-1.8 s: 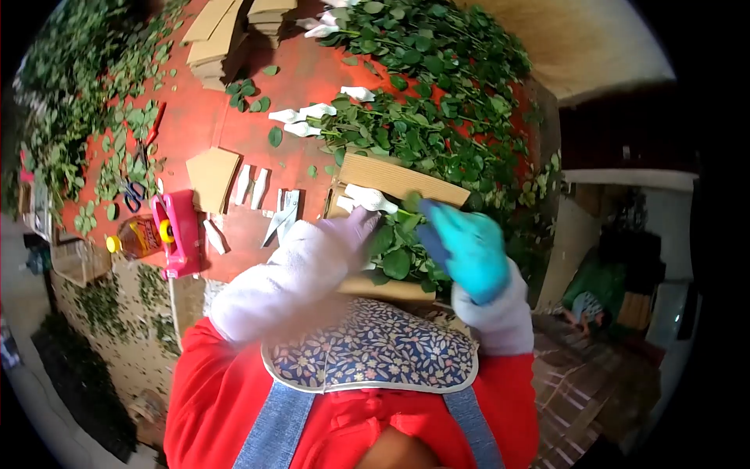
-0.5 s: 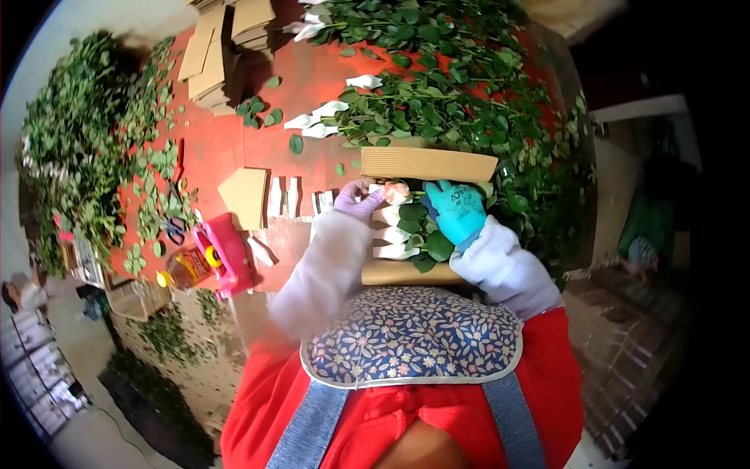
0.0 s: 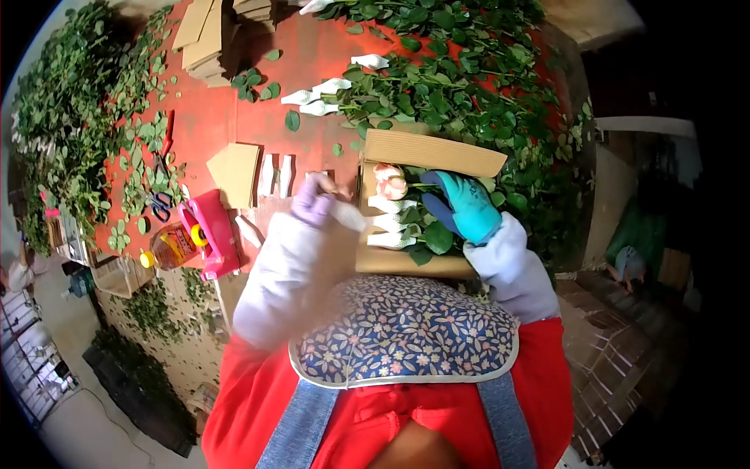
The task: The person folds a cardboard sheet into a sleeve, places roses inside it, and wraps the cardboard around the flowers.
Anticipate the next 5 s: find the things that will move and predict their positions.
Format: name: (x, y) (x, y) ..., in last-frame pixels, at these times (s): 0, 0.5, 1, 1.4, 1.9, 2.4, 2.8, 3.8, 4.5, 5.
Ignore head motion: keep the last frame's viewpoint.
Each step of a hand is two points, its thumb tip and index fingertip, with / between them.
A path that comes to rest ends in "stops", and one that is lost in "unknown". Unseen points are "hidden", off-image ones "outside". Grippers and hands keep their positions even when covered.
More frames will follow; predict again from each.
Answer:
pink rose: (398, 242) (398, 242) (398, 242) (398, 242) (388, 239) (390, 240) (375, 238) (393, 240) (393, 235) (400, 244)
white mesh bud cover: (386, 205) (384, 206) (370, 205) (343, 200) hidden hidden hidden hidden hidden hidden
white mesh bud cover: (388, 223) (388, 223) (380, 221) (362, 216) hidden hidden hidden hidden hidden hidden
white mesh bud cover: (390, 240) (390, 240) (390, 240) (390, 240) (390, 240) (383, 240) (280, 291) hidden hidden hidden
left hand: (332, 191)/(334, 188) (370, 201)/(361, 199) (360, 215)/(355, 214) (336, 218)/(335, 210) (271, 236)/(264, 228) (374, 240)/(370, 232) (299, 268)/(303, 254) (366, 256)/(390, 250) (377, 240)/(401, 235) (389, 242)/(401, 223)
right hand: (436, 201)/(430, 177) (432, 206)/(430, 196) (430, 204)/(427, 191) (433, 223)/(431, 207) (427, 252)/(416, 233) (417, 246)/(409, 238) (419, 245)/(400, 236) (418, 244)/(414, 240) (417, 223)/(417, 218) (424, 216)/(418, 201)

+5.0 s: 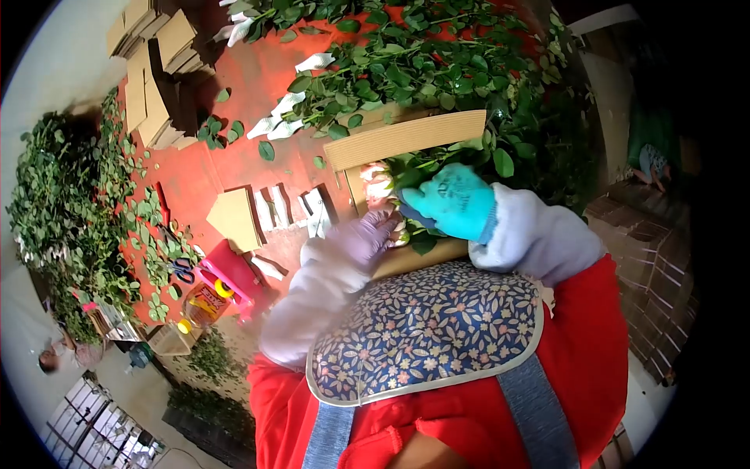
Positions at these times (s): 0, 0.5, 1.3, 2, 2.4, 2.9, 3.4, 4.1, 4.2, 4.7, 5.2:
pink rose: (380, 191) (380, 191) (380, 191) (380, 191) (380, 191) (380, 191) (380, 191) (380, 191) (380, 191) (396, 198) (384, 204)
left hand: (395, 240)/(400, 218) (391, 242)/(397, 221) (406, 229)/(404, 201) (402, 224)/(397, 191) (396, 220)/(390, 189) (402, 227)/(398, 195) (387, 214)/(389, 185) (334, 251)/(339, 237) (346, 253)/(356, 237) (396, 227)/(403, 213) (379, 213)/(389, 205)
right hand: (419, 203)/(408, 190) (443, 223)/(429, 205) (409, 190)/(394, 166) (458, 237)/(450, 232) (416, 176)/(403, 157) (397, 168)/(390, 154) (399, 175)/(384, 159) (408, 188)/(389, 170) (416, 187)/(399, 175) (420, 188)/(416, 178) (419, 181)/(415, 172)

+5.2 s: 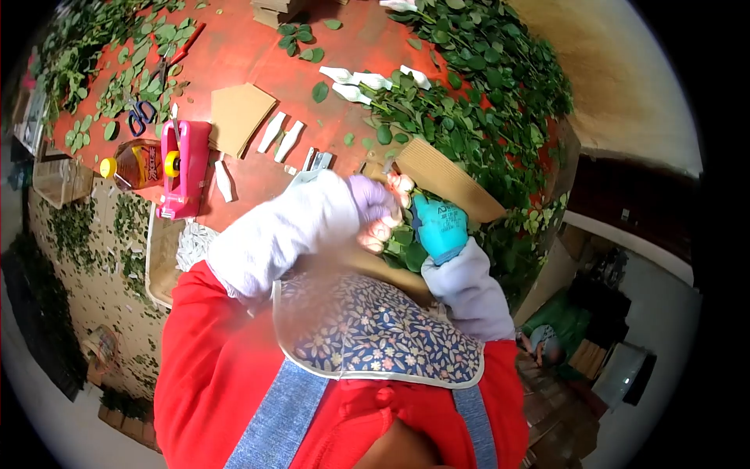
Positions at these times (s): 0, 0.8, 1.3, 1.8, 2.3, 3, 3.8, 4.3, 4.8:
large corrugated cardboard sheet: (445, 182) (445, 182) (445, 182) (445, 182) (445, 182) (445, 182) (445, 182) (445, 182) (391, 262)
pink rose: (391, 212) (387, 214) (390, 213) (388, 214) (389, 214) (400, 211) (401, 197) (401, 197) (395, 188)
left hand: (385, 215)/(394, 216) (405, 201)/(396, 192) (360, 201)/(375, 196) (369, 210)/(371, 206) (370, 206)/(367, 205) (388, 217)/(404, 213) (388, 220)/(399, 213) (375, 241)/(400, 207) (370, 228)/(397, 199)
right hand: (419, 218)/(421, 210) (418, 218)/(420, 200) (410, 223)/(411, 218) (411, 224)/(411, 217) (410, 225)/(412, 220) (412, 223)/(415, 217) (408, 235)/(408, 228) (408, 238)/(410, 232) (427, 286)/(427, 276)

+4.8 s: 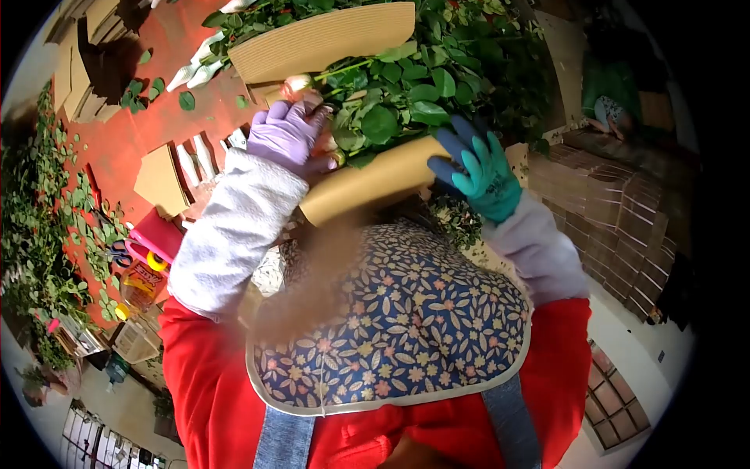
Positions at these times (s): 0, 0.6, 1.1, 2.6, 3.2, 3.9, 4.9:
large corrugated cardboard sheet: (375, 178) (378, 178) (381, 188) (342, 116) (327, 134) (361, 131) (358, 126)
small cardboard divider: hidden hidden hidden (138, 201) (149, 181) (334, 114) (359, 119)
left hand: (329, 162)/(325, 108) (329, 162)/(325, 108) (326, 162)/(324, 110) (315, 165)/(325, 145) (182, 191)/(133, 193) (337, 122)/(340, 104) (291, 131)/(270, 124)
right hand: (448, 165)/(434, 156) (477, 145)/(457, 120) (474, 169)/(451, 126) (341, 114)/(318, 89) (340, 121)/(315, 91) (385, 104)/(360, 75) (356, 105)/(339, 82)

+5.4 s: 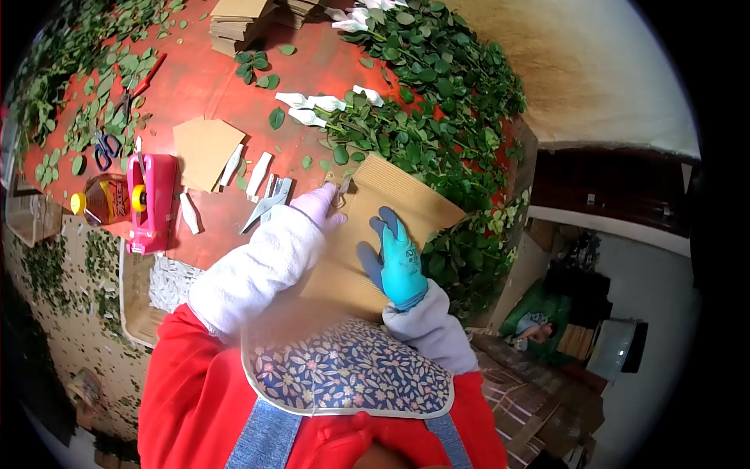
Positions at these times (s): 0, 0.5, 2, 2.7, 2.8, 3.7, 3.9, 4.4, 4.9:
large corrugated cardboard sheet: (369, 240) (370, 245) (406, 222) stops
small cardboard divider: (387, 240) (405, 252) (423, 239) stops
rose with white mesh cover: (384, 120) (384, 120) (415, 108) (491, 102) (523, 126) (415, 280) (419, 280) (424, 273) (409, 271)
rose with white mesh cover: (366, 134) (366, 134) (366, 134) (466, 99) (468, 116) (400, 285) stops
left hand: (343, 218)/(331, 202) (330, 271)/(335, 265) (351, 257)/(366, 225) (362, 254)/(385, 228) (360, 244)/(378, 224) (346, 264)/(369, 220) (337, 270)/(367, 218) (337, 267)/(370, 212) (347, 270)/(381, 219)
right hand: (368, 244)/(384, 214) (369, 247)/(382, 221) (432, 138)/(426, 135) (513, 157)/(516, 132) (539, 180)/(549, 155) (443, 285)/(434, 289) (449, 282)/(438, 287) (445, 292)/(445, 286) (440, 299)/(433, 284)

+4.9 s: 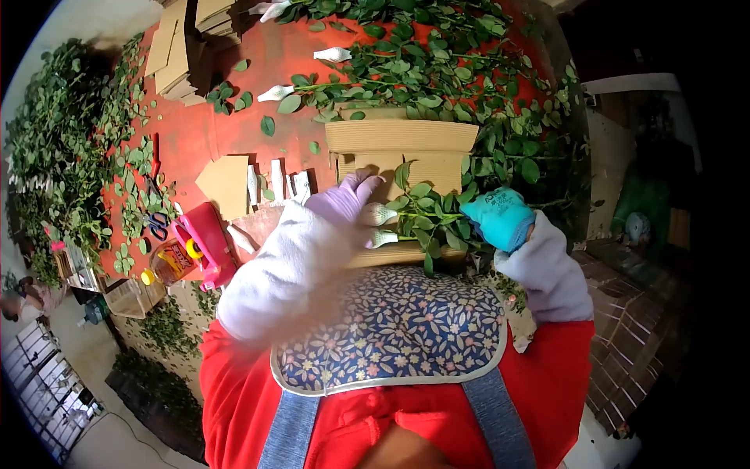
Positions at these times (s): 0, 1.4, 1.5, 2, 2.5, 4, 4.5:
rose with white mesh cover: (352, 86) (432, 190) (433, 195) (443, 199) stops
rose with white mesh cover: (388, 56) (388, 56) (388, 56) (394, 53) (441, 32) (431, 177) (451, 177)
left hand: (368, 238)/(378, 175) (384, 233)/(370, 208) (385, 233)/(371, 203) (388, 232)/(383, 203) (380, 218)/(384, 199) (377, 234)/(387, 192) (375, 240)/(385, 198)
right hand: (489, 233)/(476, 219) (483, 202)/(481, 193) (481, 208)/(478, 200) (405, 51)/(398, 40) (445, 28)/(431, 21) (432, 183)/(408, 170) (447, 197)/(436, 176)

